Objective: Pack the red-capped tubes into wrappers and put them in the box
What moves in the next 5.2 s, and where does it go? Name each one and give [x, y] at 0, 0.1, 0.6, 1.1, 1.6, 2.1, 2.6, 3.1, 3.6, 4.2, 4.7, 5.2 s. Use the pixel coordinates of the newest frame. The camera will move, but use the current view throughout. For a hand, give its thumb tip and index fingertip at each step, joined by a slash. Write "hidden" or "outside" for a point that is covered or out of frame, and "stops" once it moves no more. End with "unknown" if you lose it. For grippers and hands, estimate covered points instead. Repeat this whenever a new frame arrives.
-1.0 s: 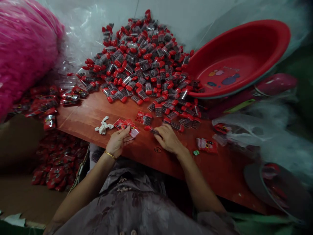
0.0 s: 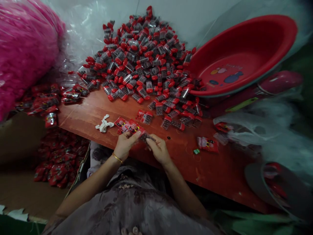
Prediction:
red-capped clear tube: [145, 136] [141, 136] [138, 137] [128, 136] hidden hidden hidden hidden hidden hidden hidden hidden
red printed wrapper: [138, 133] [137, 131] [133, 135] [124, 134] hidden hidden hidden hidden hidden hidden hidden hidden
red-capped clear tube: [146, 119] [146, 119] [146, 119] [146, 119] [146, 119] [146, 119] [146, 119] [149, 118] [150, 134] [147, 134] [143, 130] [142, 130]
red printed wrapper: hidden hidden hidden hidden hidden [122, 127] [133, 122] [131, 120] [134, 122] [138, 128] [136, 127] [136, 127]
left hand: [142, 132]/[140, 134] [140, 131]/[139, 134] [137, 130]/[140, 132] [130, 132]/[133, 133] [50, 149]/[63, 144] [119, 131]/[118, 127] [135, 122]/[133, 127] [131, 118]/[128, 122] [134, 120]/[132, 124] [139, 125]/[137, 126] [140, 125]/[138, 132] [140, 124]/[142, 126]
right hand: [147, 139]/[146, 144] [145, 139]/[143, 143] [135, 140]/[135, 143] [127, 139]/[129, 141] [139, 121]/[140, 114] [127, 125]/[124, 124] [135, 125]/[134, 131] [146, 116]/[153, 119] [150, 134]/[150, 134] [147, 134]/[147, 135] [143, 132]/[142, 132] [143, 133]/[143, 132]

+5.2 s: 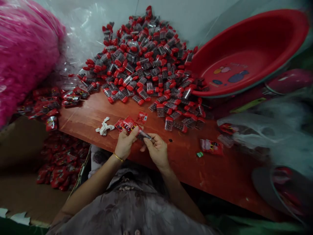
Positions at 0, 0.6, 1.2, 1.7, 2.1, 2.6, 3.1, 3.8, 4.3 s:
red-capped clear tube: [142, 134] [133, 134] hidden hidden hidden hidden hidden hidden hidden
red printed wrapper: [136, 131] [128, 132] hidden hidden hidden hidden hidden hidden hidden
red-capped clear tube: [169, 123] [169, 123] [169, 123] [169, 123] [169, 123] [169, 123] [154, 132] [148, 139] [149, 135]
red printed wrapper: hidden hidden hidden [125, 126] [132, 126] [135, 130] [133, 129] [139, 131] [141, 128]
left hand: [140, 127]/[142, 129] [137, 133]/[138, 137] [102, 131]/[101, 128] [122, 130]/[118, 124] [131, 125]/[131, 128] [134, 125]/[131, 126] [132, 124]/[131, 127] [142, 131]/[139, 133] [143, 130]/[141, 131]
right hand: [143, 137]/[144, 136] [132, 135]/[136, 137] [136, 128]/[137, 120] [128, 129]/[126, 127] [135, 129]/[133, 127] [143, 126]/[139, 129] [156, 133]/[156, 133] [148, 139]/[147, 136] [149, 136]/[149, 134]

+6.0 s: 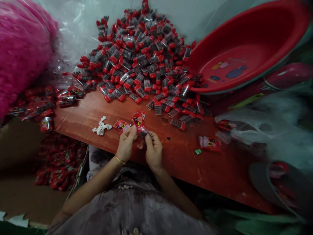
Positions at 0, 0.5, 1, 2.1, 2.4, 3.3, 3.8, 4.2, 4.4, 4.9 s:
red-capped clear tube: hidden hidden hidden [163, 122] [157, 120] [157, 120] [157, 120] [158, 126] [159, 128] [155, 143]
red printed wrapper: hidden hidden hidden hidden [126, 131] [129, 127] [135, 126] [136, 126] [139, 128] [139, 130]
left hand: [137, 128]/[140, 135] [147, 130]/[147, 132] [145, 129]/[146, 132] [53, 153]/[53, 153] [56, 149]/[56, 150] [131, 125]/[132, 127] [134, 124]/[131, 126] [134, 123]/[129, 128] [137, 123]/[133, 129] [138, 126]/[136, 129]
right hand: [147, 135]/[145, 134] [151, 137]/[150, 135] [148, 135]/[145, 133] [160, 125]/[161, 119] [130, 127]/[128, 121] [134, 128]/[132, 130] [142, 123]/[139, 126] [155, 132]/[154, 127] [159, 131]/[165, 127] [159, 142]/[158, 140]

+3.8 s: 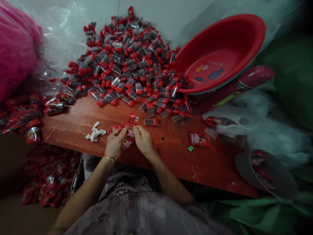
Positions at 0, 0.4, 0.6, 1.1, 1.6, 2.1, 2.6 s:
red-capped clear tube: [151, 121] [152, 127] [153, 129] [150, 144] [146, 146] stops
red printed wrapper: [129, 130] [130, 130] [133, 131] [134, 133] [136, 136] stops
left hand: [128, 128]/[126, 130] [128, 126]/[124, 131] [131, 127]/[127, 132] [133, 130]/[130, 132] [135, 132]/[133, 135] [134, 131]/[134, 134] [139, 133]/[138, 135]
right hand: [136, 126]/[133, 129] [150, 134]/[148, 128] [153, 132]/[158, 128] [154, 143]/[153, 141] [148, 144]/[147, 143] stops

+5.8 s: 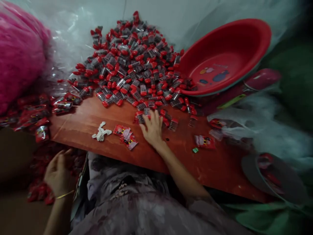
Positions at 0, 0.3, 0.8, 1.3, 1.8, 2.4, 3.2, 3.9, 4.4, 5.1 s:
red-capped clear tube: hidden hidden hidden hidden hidden [156, 121] [155, 124] [158, 133] [164, 141] [161, 137]
red printed wrapper: hidden hidden hidden hidden hidden [137, 131] [145, 134] [156, 140] hidden hidden
red printed wrapper: hidden hidden hidden [133, 125] [141, 122] hidden hidden [141, 131] stops
left hand: [73, 152]/[74, 147] [119, 142]/[119, 136] [124, 129]/[124, 126] [127, 121]/[126, 125] [129, 124]/[125, 125] [140, 127]/[138, 126] [147, 132]/[144, 133] [158, 140]/[158, 142] [158, 145]/[159, 146] [159, 146]/[162, 147]
right hand: [141, 123]/[144, 115] [124, 133]/[122, 130] [129, 131]/[124, 129] [132, 127]/[132, 122] [143, 120]/[140, 122] [142, 126]/[138, 129] [153, 127]/[157, 126] [158, 135]/[156, 131] [171, 138]/[163, 125] [159, 132]/[154, 128]

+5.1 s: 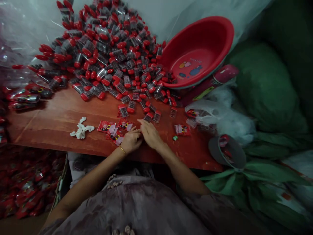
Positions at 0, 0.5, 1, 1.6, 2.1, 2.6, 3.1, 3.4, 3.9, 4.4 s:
red-capped clear tube: [145, 129] [143, 127] [150, 136] [141, 144] [139, 140] [137, 135] [133, 134] [127, 138] hidden hidden
red printed wrapper: hidden hidden [131, 129] [132, 137] [132, 132] [129, 129] [125, 128] [122, 134] hidden hidden
left hand: [144, 138]/[147, 139] [145, 135]/[145, 137] [131, 124]/[129, 127] [134, 129]/[131, 134] [138, 135]/[135, 133] [137, 131]/[132, 134] [133, 129]/[132, 133] [130, 137]/[130, 141] [33, 170]/[39, 165] [123, 129]/[121, 125]
right hand: [144, 125]/[139, 121] [145, 131]/[143, 127] [154, 133]/[149, 132] [146, 142]/[141, 141] [143, 137]/[138, 136] [138, 134]/[136, 133] [135, 137]/[134, 134] [124, 140]/[132, 140] [129, 125]/[129, 124] [129, 128]/[127, 124]

